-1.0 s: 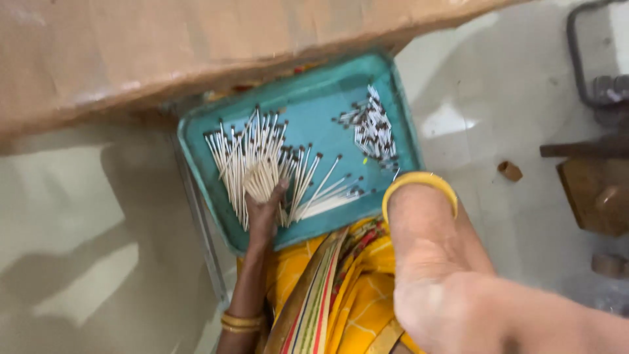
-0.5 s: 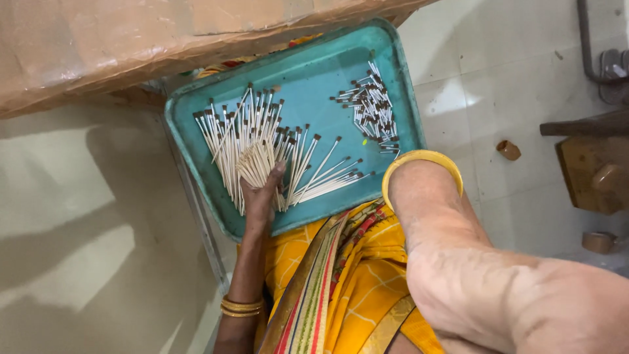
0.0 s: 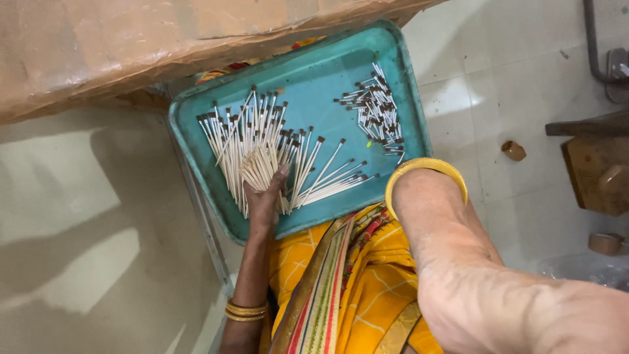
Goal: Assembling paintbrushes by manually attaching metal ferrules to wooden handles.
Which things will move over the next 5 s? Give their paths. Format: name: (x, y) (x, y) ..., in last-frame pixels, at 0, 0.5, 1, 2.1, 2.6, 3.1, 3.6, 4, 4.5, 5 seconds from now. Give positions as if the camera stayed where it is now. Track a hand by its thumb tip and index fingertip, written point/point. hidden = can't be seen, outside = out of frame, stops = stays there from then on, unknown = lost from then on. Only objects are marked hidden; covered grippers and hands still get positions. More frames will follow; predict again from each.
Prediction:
bundle of wooden handles: (260, 171) (263, 172) (263, 175) (280, 188) (274, 187) (282, 189) (271, 195) stops
metal ferrule with bristles: hidden hidden hidden hidden (372, 116) (330, 152) (314, 159) hidden hidden hidden
left hand: (284, 173)/(273, 165) (285, 171)/(275, 165) (286, 174)/(275, 167) (294, 201)/(290, 188) (296, 187)/(295, 177) (303, 190)/(304, 184) (284, 202)/(282, 189) (295, 191)/(290, 179) (292, 194)/(296, 185) (295, 194)/(296, 186)
right hand: (387, 185)/(383, 180) (388, 188)/(384, 184) (339, 197)/(332, 190) (360, 120)/(356, 112) (353, 116)/(353, 111) (333, 143)/(334, 147) (336, 157)/(333, 143) (330, 138)/(327, 133) (323, 141)/(321, 144) (324, 143)/(327, 149)

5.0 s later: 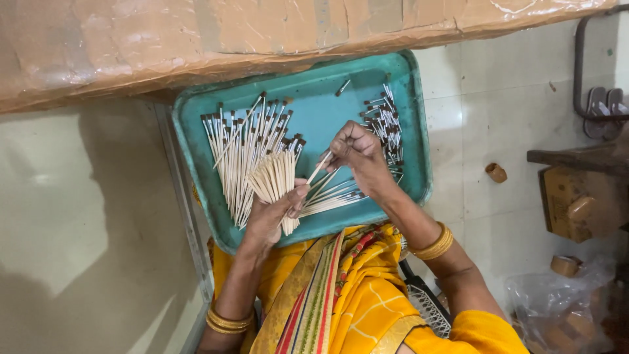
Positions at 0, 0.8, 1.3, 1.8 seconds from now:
bundle of wooden handles: (276, 185) (265, 181) (280, 178) (263, 189)
metal ferrule with bristles: (343, 88) (338, 102) (329, 150) hidden
left hand: (303, 190)/(303, 182) (286, 183)/(285, 175) (301, 183)/(302, 175) (283, 195)/(281, 193)
right hand: (336, 141)/(338, 147) (333, 111)/(332, 101) (331, 140)/(333, 142) (369, 112)/(373, 96)

